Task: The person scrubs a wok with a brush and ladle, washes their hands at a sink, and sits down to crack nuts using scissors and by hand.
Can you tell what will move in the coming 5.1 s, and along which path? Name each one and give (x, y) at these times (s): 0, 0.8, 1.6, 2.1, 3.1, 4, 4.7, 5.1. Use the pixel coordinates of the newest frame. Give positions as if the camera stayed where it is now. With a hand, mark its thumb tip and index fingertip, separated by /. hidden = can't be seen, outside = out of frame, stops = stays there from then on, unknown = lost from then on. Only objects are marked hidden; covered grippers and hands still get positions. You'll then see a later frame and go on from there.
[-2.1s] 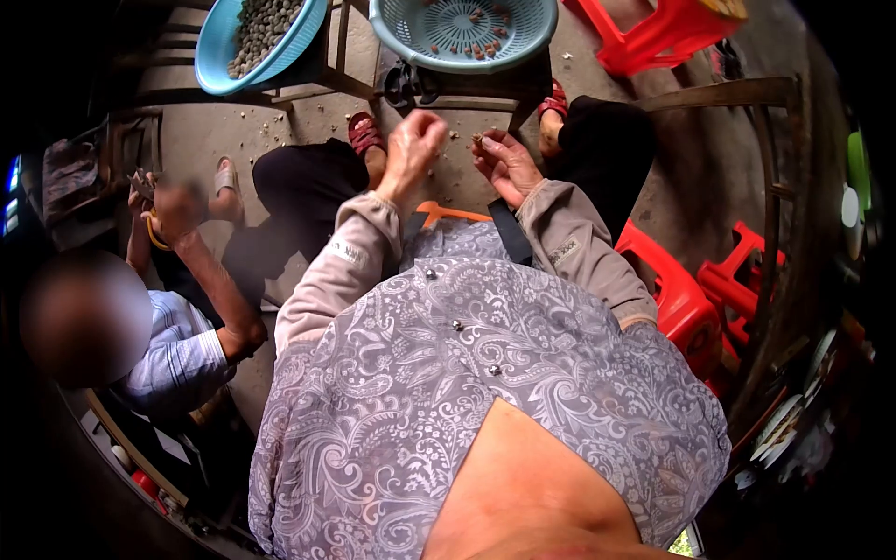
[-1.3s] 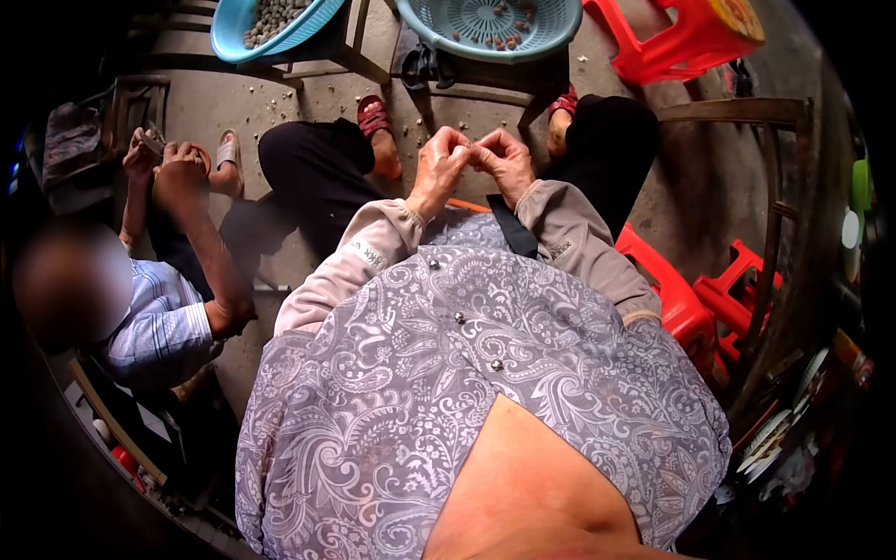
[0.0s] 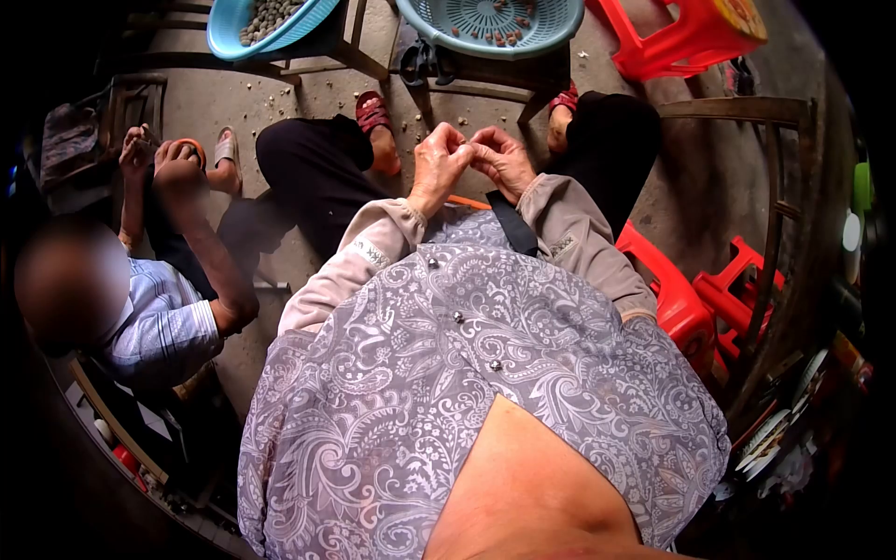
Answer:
left hand: (468, 146)/(459, 145) (445, 138)/(447, 129) (455, 138)/(456, 142) (458, 137)/(461, 140) (451, 141)/(453, 141) (463, 141)/(461, 139) stops

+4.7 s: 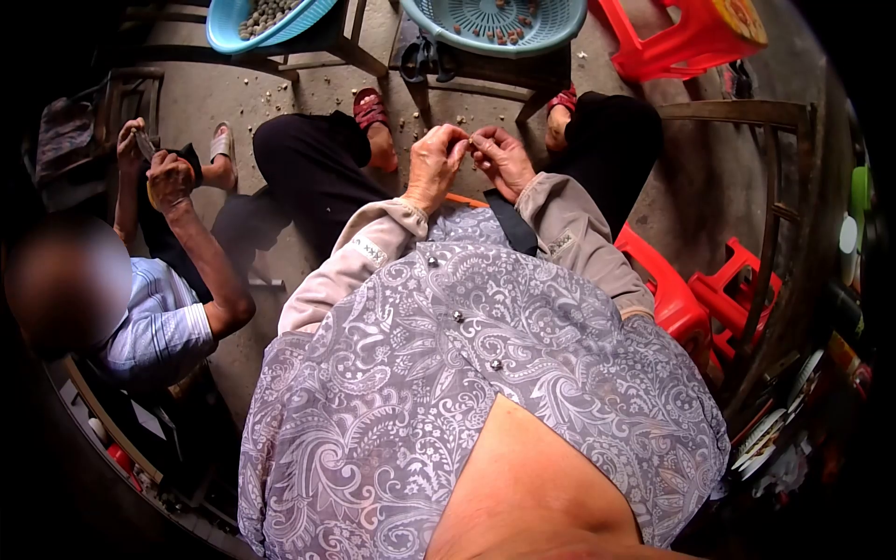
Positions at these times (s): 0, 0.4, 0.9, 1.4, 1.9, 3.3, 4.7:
small brown nut: (469, 139) (467, 139) (513, 69) hidden hidden hidden hidden
small brown nut: hidden hidden hidden (493, 132) (478, 146) (471, 149) (466, 151)
left hand: (465, 141)/(462, 137) (462, 138)/(458, 137) (442, 148)/(451, 139) (440, 134)/(444, 125) (474, 153)/(474, 139) (470, 151)/(466, 152) (459, 153)/(462, 152)
right hand: (479, 137)/(477, 137) (477, 138)/(475, 138) (524, 72)/(512, 67) (500, 124)/(491, 124) (484, 141)/(483, 144) (473, 148)/(476, 151) (475, 144)/(472, 146)

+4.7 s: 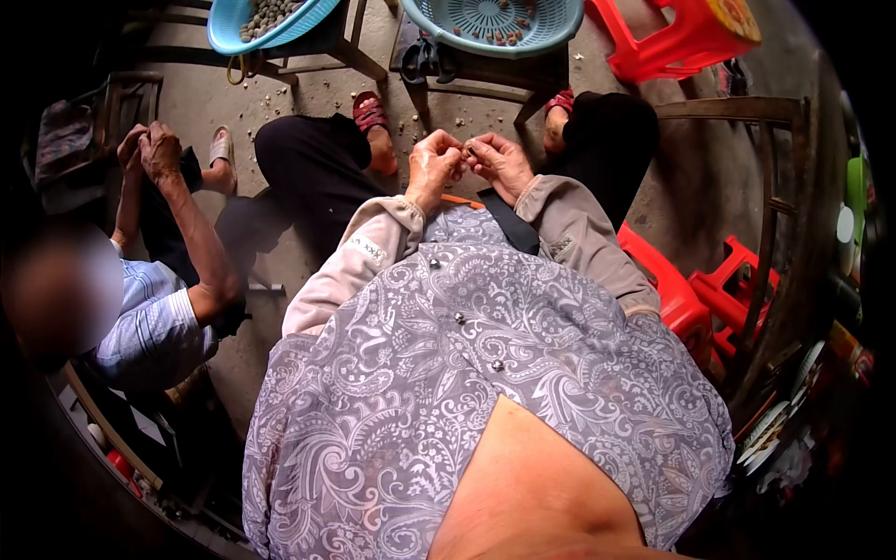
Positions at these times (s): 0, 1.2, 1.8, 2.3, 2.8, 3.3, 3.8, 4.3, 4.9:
small brown nut: (466, 150) (469, 152) (467, 149) (479, 144) (485, 141) (476, 140) (521, 32) hidden hidden
left hand: (459, 151)/(462, 151) (462, 150)/(466, 152) (461, 151)/(459, 150) (441, 146)/(440, 141) (453, 145)/(452, 131) (476, 148)/(471, 130) (438, 136)/(438, 120) (259, 10)/(262, 1) (289, 6)/(289, 1)
right hand: (476, 143)/(472, 144) (478, 144)/(475, 145) (475, 145)/(472, 143) (485, 140)/(477, 137) (490, 136)/(488, 144) (481, 141)/(480, 148) (520, 22)/(521, 20) (455, 137)/(438, 122) (452, 124)/(444, 113)

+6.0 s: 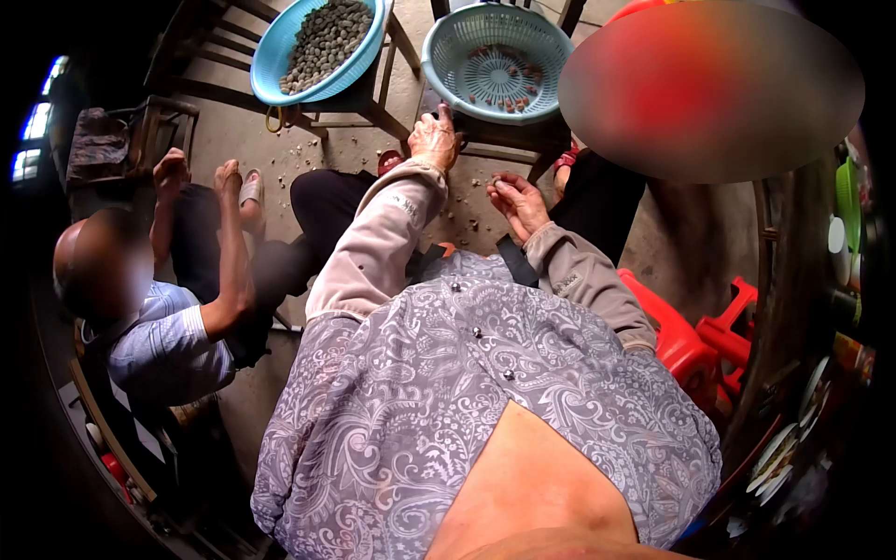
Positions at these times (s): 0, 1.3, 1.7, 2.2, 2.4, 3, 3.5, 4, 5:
black-handled scissors: (435, 123) (470, 223) (467, 228) (447, 227) (457, 226) (459, 222) (446, 222) (459, 219) (427, 127)
small brown nut: (494, 183) (488, 191) (479, 193) (472, 196) (473, 191) (478, 195) (471, 190) (477, 191) (474, 183)
left hand: (459, 136)/(439, 106) (462, 226)/(457, 221) (462, 242)/(455, 229) (458, 237)/(456, 231) (456, 237)/(451, 221) (455, 233)/(448, 222) (448, 234)/(444, 207) (453, 234)/(450, 207) (434, 146)/(414, 130)
right hand: (500, 183)/(497, 176) (490, 195)/(487, 189) (481, 196)/(481, 193) (481, 193)/(481, 189) (481, 193)/(481, 187) (480, 199)/(478, 198) (483, 192)/(477, 188) (481, 194)/(480, 190) (486, 183)/(478, 180)

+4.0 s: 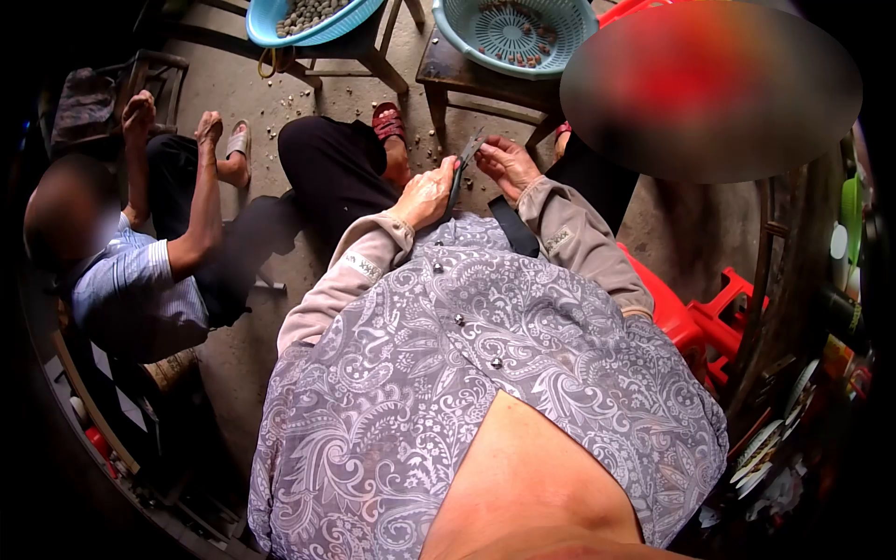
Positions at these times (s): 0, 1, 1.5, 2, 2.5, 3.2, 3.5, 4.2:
black-handled scissors: (459, 171) (431, 74) (438, 64) stops
left hand: (452, 185)/(451, 157) (438, 93)/(417, 76) (472, 107)/(467, 95) (485, 142)/(475, 138) (485, 148)/(474, 146) (482, 143)/(479, 142) (483, 148)/(479, 146) (469, 140)/(471, 143)
right hand: (484, 146)/(484, 142) (492, 135)/(483, 131) (498, 131)/(493, 126) (490, 139)/(488, 134) stops

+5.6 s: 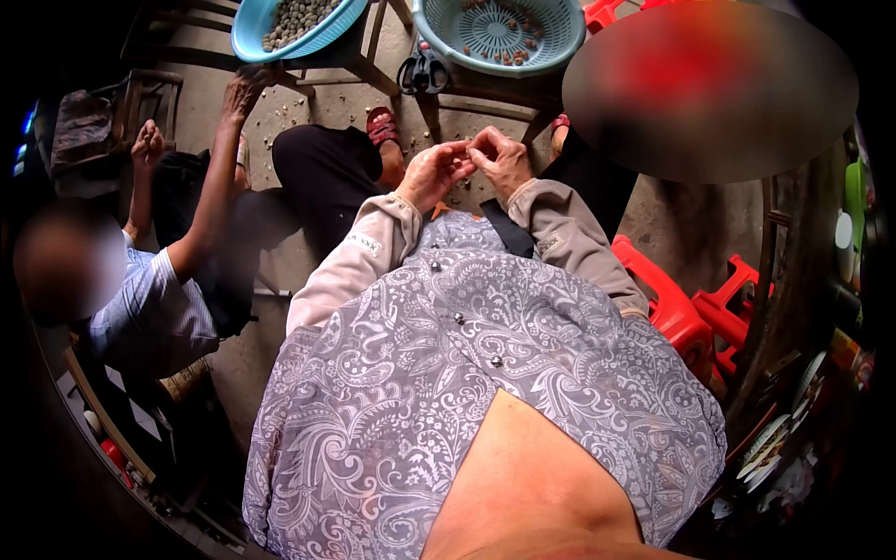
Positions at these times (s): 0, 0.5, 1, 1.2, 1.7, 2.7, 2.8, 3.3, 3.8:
small brown nut: (468, 148) (468, 146) (471, 149) (468, 149) (455, 59) hidden hidden hidden hidden
left hand: (447, 145)/(468, 144) (457, 146)/(470, 144) (467, 152)/(467, 150) (458, 147)/(460, 146) (453, 54)/(455, 56) (266, 28)/(269, 27) (276, 30)/(273, 29) (294, 26)/(294, 23) (422, 103)/(422, 99)
right hand: (472, 150)/(476, 147) (473, 151)/(476, 148) (477, 149)/(480, 151) (480, 145)/(482, 149) (467, 164)/(473, 150) (470, 165)/(468, 157) (470, 164)/(469, 157) (466, 163)/(466, 158) (465, 125)/(450, 124)

